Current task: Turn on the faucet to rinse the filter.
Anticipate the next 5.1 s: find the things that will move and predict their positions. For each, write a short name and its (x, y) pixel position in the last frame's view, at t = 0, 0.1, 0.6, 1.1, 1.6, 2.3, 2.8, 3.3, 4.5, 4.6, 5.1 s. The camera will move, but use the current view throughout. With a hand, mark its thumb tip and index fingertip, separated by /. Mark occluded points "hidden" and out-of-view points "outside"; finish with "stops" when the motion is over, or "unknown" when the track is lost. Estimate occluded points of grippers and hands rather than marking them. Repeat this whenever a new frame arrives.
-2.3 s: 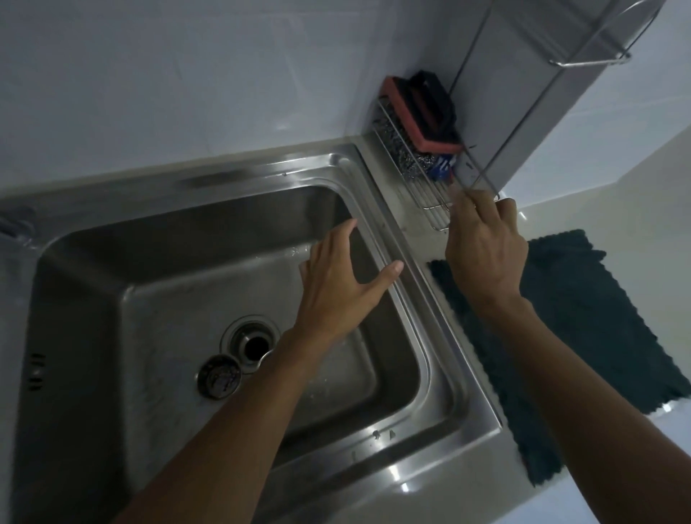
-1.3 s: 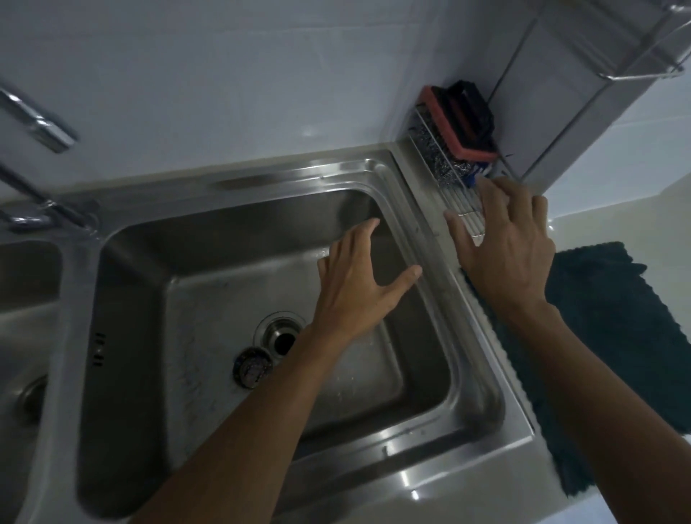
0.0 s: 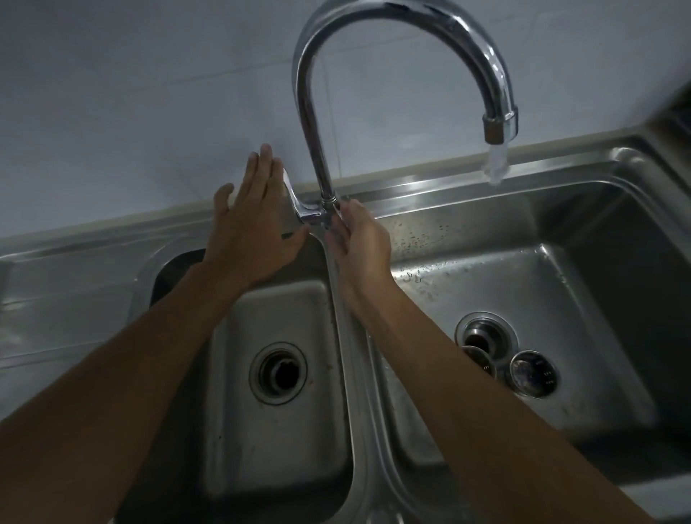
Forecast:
round metal drain filter: (531, 374) (531, 374) (531, 374) (524, 371) (494, 319) (501, 325) (495, 302) (505, 319) (522, 323) (549, 339) (547, 403)
left hand: (306, 225)/(272, 159) (307, 223)/(270, 158) (419, 325)/(395, 265) (436, 345)/(413, 295) (432, 345)/(411, 301) (434, 343)/(410, 307) stops
right hand: (346, 214)/(329, 213) (346, 215)/(328, 213) (431, 293)/(427, 287) (519, 397)/(522, 342) (485, 343)/(496, 302) (494, 351)/(496, 302) (487, 327)/(492, 280) (495, 346)/(498, 293) (513, 320)/(517, 310) (532, 370)/(542, 327) (535, 431)/(533, 364)

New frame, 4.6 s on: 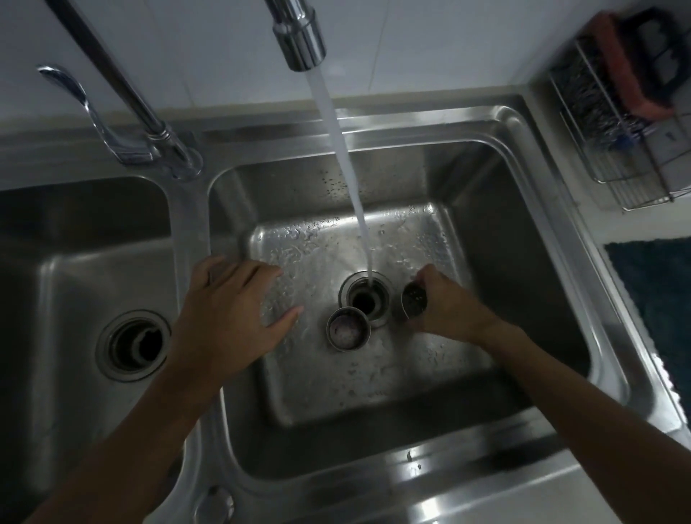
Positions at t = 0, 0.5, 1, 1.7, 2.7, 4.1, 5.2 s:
round metal drain filter: (415, 300) (410, 357) (418, 357) stops
round metal drain filter: (348, 328) (348, 328) (367, 286) (367, 277) (366, 280) (366, 287) (349, 313)
right hand: (398, 330)/(413, 288) (398, 383)/(406, 321) (361, 309)/(379, 271) (361, 301)/(378, 260) (356, 298)/(372, 271) (353, 307)/(376, 267) (342, 312)/(352, 319)

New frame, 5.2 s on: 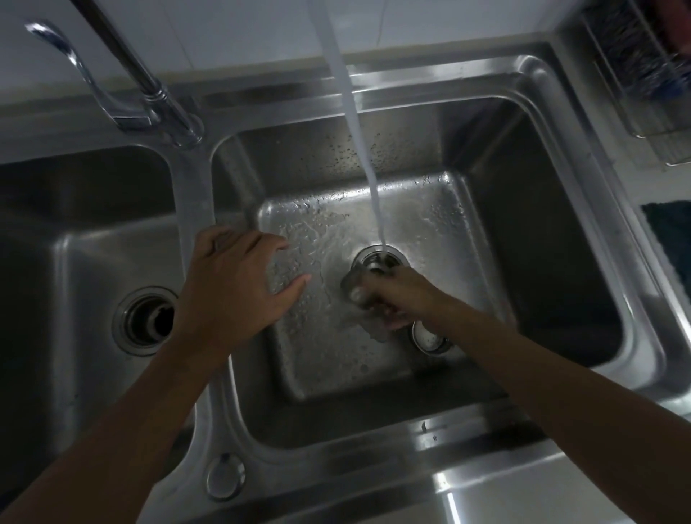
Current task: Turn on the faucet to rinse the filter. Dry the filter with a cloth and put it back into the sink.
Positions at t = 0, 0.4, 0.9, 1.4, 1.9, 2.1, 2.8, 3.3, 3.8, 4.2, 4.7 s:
chrome faucet lever: (86, 78) (86, 78) (86, 78) (127, 111) hidden hidden hidden hidden hidden (99, 95) (99, 95)
round metal drain filter: (431, 337) (431, 337) (431, 337) (431, 337) (431, 337) (431, 337) (431, 337) (431, 337) (440, 335) (416, 288) (389, 249)
round metal drain filter: (361, 286) (347, 320) stops
dark green cloth: (672, 238) (672, 238) (672, 238) (672, 238) (672, 238) (672, 238) (672, 238) outside (584, 237) (531, 194) (403, 216)
left hand: (303, 276)/(279, 249) (304, 276)/(280, 248) (219, 186)/(154, 113) (105, 56)/outside (87, 62)/outside (149, 110)/(85, 41) outside/(671, 223) outside/(664, 240) (444, 361)/(459, 307) (433, 270)/(430, 278) (381, 206)/(431, 217)
right hand: (353, 285)/(364, 293) (349, 352)/(354, 289) (251, 144)/(244, 148) (171, 43)/(169, 61) (174, 62)/(167, 64) (201, 58)/(174, 74) outside outside (583, 231)/(572, 210) (576, 140)/(566, 121) (416, 243)/(408, 206)

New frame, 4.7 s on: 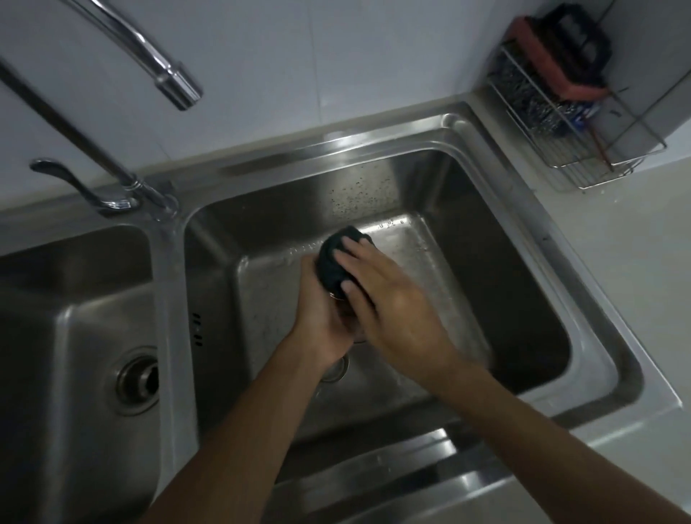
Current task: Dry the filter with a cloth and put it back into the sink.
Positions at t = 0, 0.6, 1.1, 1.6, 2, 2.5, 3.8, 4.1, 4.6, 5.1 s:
round metal drain filter: (339, 290) (323, 268) (315, 263) (346, 264) (357, 275) (403, 340) (393, 349) stops
round metal drain filter: (335, 370) (335, 370) (335, 370) (335, 370) (335, 370) (335, 370) (270, 282) (272, 286) (276, 291) (301, 320)
dark green cloth: (340, 259) (341, 237) (364, 286) (346, 286) (397, 312) (512, 236) (287, 258) (231, 257) (322, 307) (333, 361)
left hand: (327, 252)/(373, 257) (317, 226)/(366, 227) (343, 258)/(331, 259) (360, 280)/(326, 221) (373, 277)/(367, 262) (407, 370)/(406, 318) (277, 253)/(316, 253) (243, 261)/(279, 242) (301, 303)/(283, 263) (323, 345)/(316, 292)
right hand: (350, 281)/(342, 250) (330, 271)/(328, 230) (379, 266)/(382, 236) (348, 293)/(343, 283) (389, 257)/(390, 276) (540, 206)/(502, 201) (282, 300)/(284, 277) (246, 292)/(253, 244) (335, 276)/(339, 253) (319, 318)/(310, 324)

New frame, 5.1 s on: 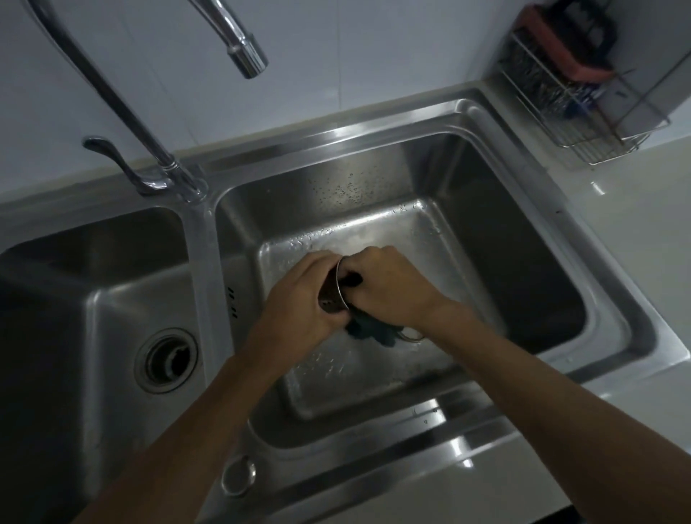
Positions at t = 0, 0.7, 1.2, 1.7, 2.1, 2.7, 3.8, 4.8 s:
round metal drain filter: (409, 333) (409, 333) (409, 333) (409, 333) (409, 333) (409, 333) (367, 293) (371, 296)
round metal drain filter: (335, 287) (343, 321) (341, 325) (338, 325) (338, 325) (338, 325) (338, 325) (338, 315)
dark green cloth: (369, 322) (420, 266) (442, 266) outside outside outside hidden hidden
left hand: (355, 311)/(348, 262) (354, 344)/(344, 302) (363, 348)/(338, 294) (571, 249)/(528, 195) (662, 271)/(621, 212) (432, 283)/(403, 233) (355, 313)/(326, 268) (345, 341)/(300, 290)
right hand: (350, 287)/(341, 293) (411, 227)/(396, 232) (427, 234)/(411, 241) (647, 175)/(644, 165) outside (459, 266)/(453, 239) (373, 312)/(360, 269) (345, 344)/(328, 292)

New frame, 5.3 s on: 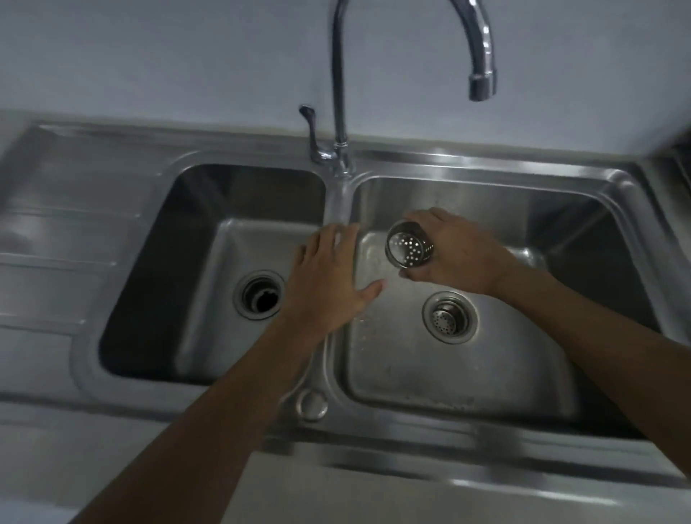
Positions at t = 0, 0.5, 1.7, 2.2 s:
round metal drain filter: (409, 245) (252, 239) (253, 295) (251, 295)
left hand: (385, 282)/(356, 224) (230, 298)/(198, 264) (227, 307)/(206, 267) (225, 310)/(206, 268)
right hand: (398, 279)/(403, 217) (244, 270)/(251, 213) (249, 315)/(257, 271) (250, 316)/(259, 274)

